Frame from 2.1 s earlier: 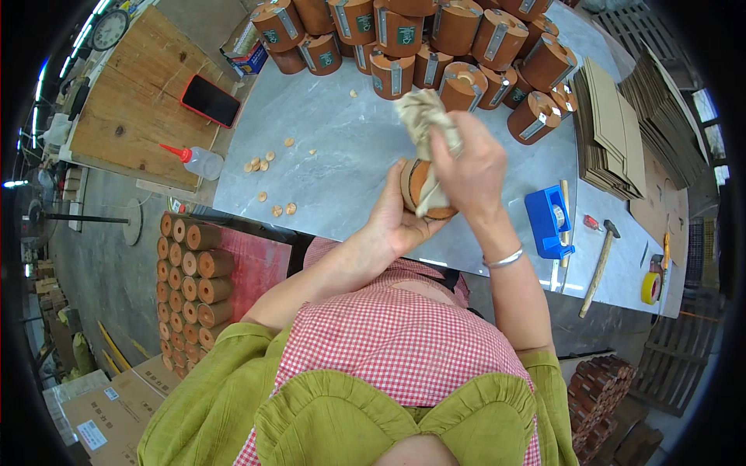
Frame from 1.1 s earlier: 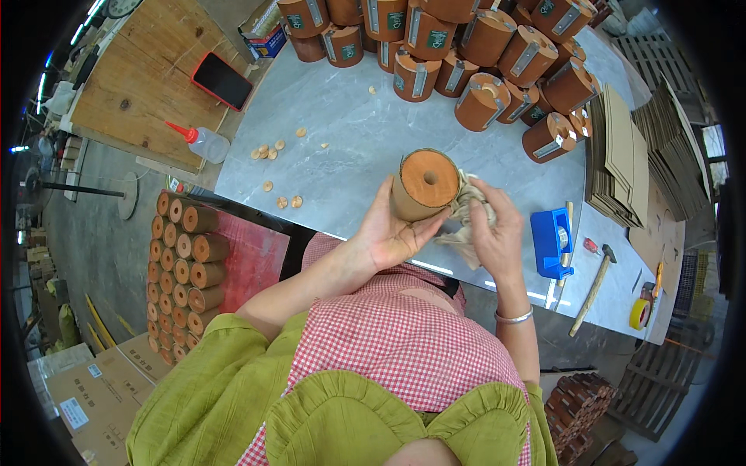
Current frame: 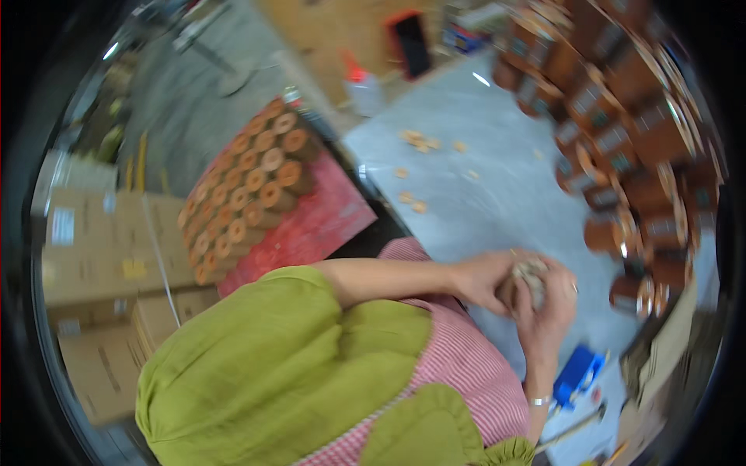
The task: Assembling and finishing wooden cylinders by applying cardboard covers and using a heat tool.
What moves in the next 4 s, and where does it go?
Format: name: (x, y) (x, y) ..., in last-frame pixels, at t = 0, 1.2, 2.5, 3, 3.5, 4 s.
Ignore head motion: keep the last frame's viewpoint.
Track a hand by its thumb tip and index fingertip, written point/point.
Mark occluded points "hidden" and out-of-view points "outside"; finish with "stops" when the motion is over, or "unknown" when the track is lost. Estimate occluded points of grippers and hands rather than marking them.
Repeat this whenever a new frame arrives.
cardboard-wrapped wooden cylinder: (511, 289) (311, 165) (303, 163) stops
beige cloth rag: (530, 280) (554, 312) (559, 319) (558, 347) stops
left hand: (507, 318)/(541, 266) (348, 168)/(317, 175) (323, 169)/(334, 168) (339, 139)/(344, 132) (380, 124)/(374, 104) (509, 442)/(530, 455)
right hand: (524, 282)/(536, 273) (556, 304)/(561, 304) (556, 314)/(577, 312) (593, 392)/(602, 392) (570, 446)/(576, 455) (576, 441)/(578, 446)

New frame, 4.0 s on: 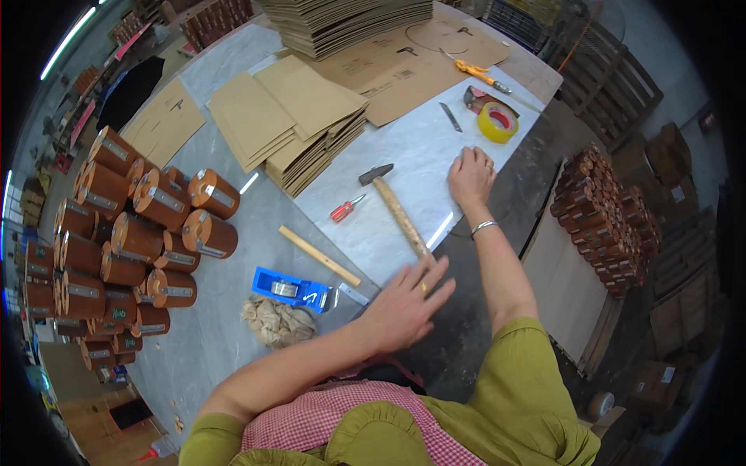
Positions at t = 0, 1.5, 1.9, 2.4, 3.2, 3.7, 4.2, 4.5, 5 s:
orange air blow gun: (474, 72) (474, 72) (499, 83) (588, 128) (242, 411) (251, 451) (237, 456) (230, 458) outside
left hand: (423, 320)/(443, 281) (405, 290)/(431, 261) (411, 284)/(436, 257) (432, 296)/(440, 250) (270, 413)/(266, 404) outside/(253, 449) outside outside outside
right hand: (457, 162)/(466, 152) (510, 101)/(519, 96) (508, 108)/(516, 118) (529, 199)/(529, 187) (242, 440)/(231, 429) outside/(256, 461) outside outside outside

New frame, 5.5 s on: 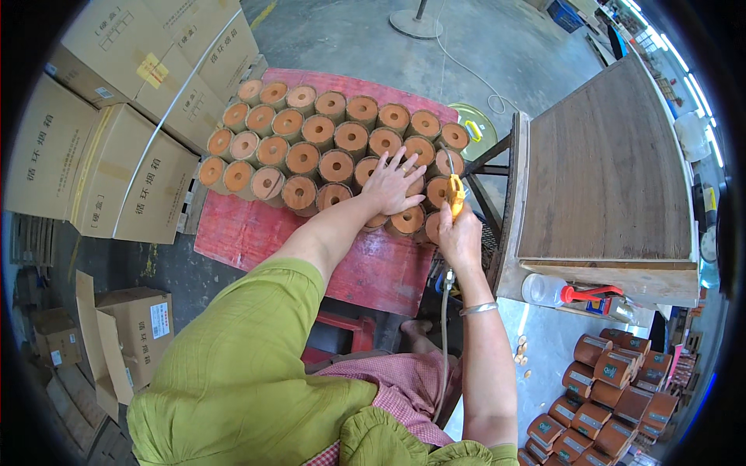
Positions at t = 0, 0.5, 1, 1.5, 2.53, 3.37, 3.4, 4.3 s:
orange air blow gun: (456, 196) (469, 197) (465, 168) (453, 153) (407, 182) (347, 166) (344, 161) (348, 209)
left hand: (421, 200)/(421, 167) (425, 197)/(425, 163) (429, 172)/(428, 141) (428, 172)/(426, 141) (429, 172)/(429, 141) (334, 166)/(322, 138) (334, 167)/(323, 138) unknown
right hand: (443, 204)/(453, 210) (455, 207)/(462, 211) (454, 175)/(463, 180) (443, 158)/(451, 160) (401, 197)/(407, 195) (331, 191)/(349, 188) (329, 183)/(348, 181) (336, 227)/(350, 219)

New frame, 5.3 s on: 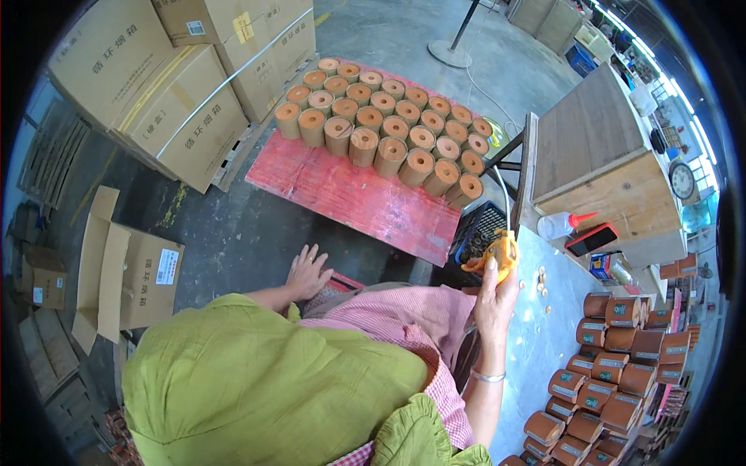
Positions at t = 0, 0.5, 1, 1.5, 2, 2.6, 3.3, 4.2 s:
orange air blow gun: (499, 255) (517, 257) (495, 235) (489, 231) (474, 195) (384, 132) (367, 84) (363, 104)
left hand: (330, 275)/(324, 255) (326, 277)/(317, 264) (294, 178)/(285, 163) (453, 197)/(466, 175) (460, 200)/(471, 185) (375, 130)/(375, 110) (356, 93)/(348, 79) (331, 111)/(332, 94)
right hand: (492, 259)/(495, 242) (513, 260)/(504, 253) (491, 232)/(487, 233) (482, 230)/(485, 241) (467, 197)/(470, 205) (380, 137)/(391, 142) (362, 87)/(375, 91) (360, 106)/(371, 109)

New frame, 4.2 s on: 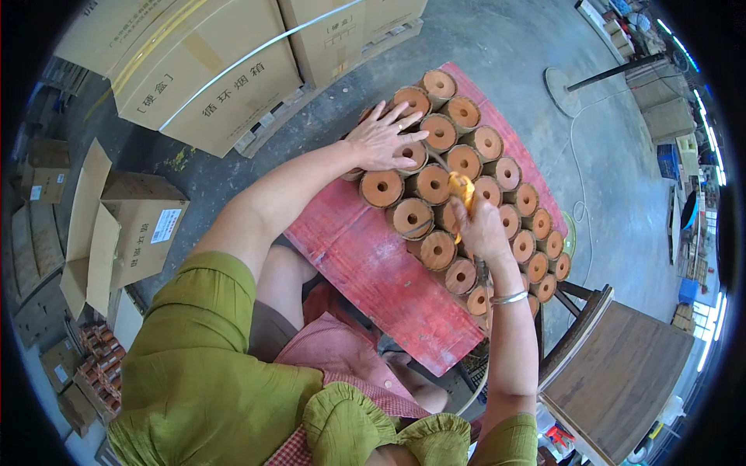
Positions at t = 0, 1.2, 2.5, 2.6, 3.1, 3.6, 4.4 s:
orange air blow gun: (462, 192) (457, 288) (433, 246) (434, 244) (430, 240) (439, 247) (439, 378)
left hand: (413, 158)/(425, 129) (406, 160)/(416, 141) (405, 231)/(407, 196) (405, 231)/(407, 195) (408, 231)/(409, 196) (407, 230)/(409, 197) (324, 275)/(332, 237)
right hand: (457, 199)/(467, 202) (442, 302)/(457, 297) (422, 259)/(441, 259) (422, 258)/(441, 259) (419, 251)/(436, 254) (425, 261)/(444, 262) (423, 382)/(430, 385)

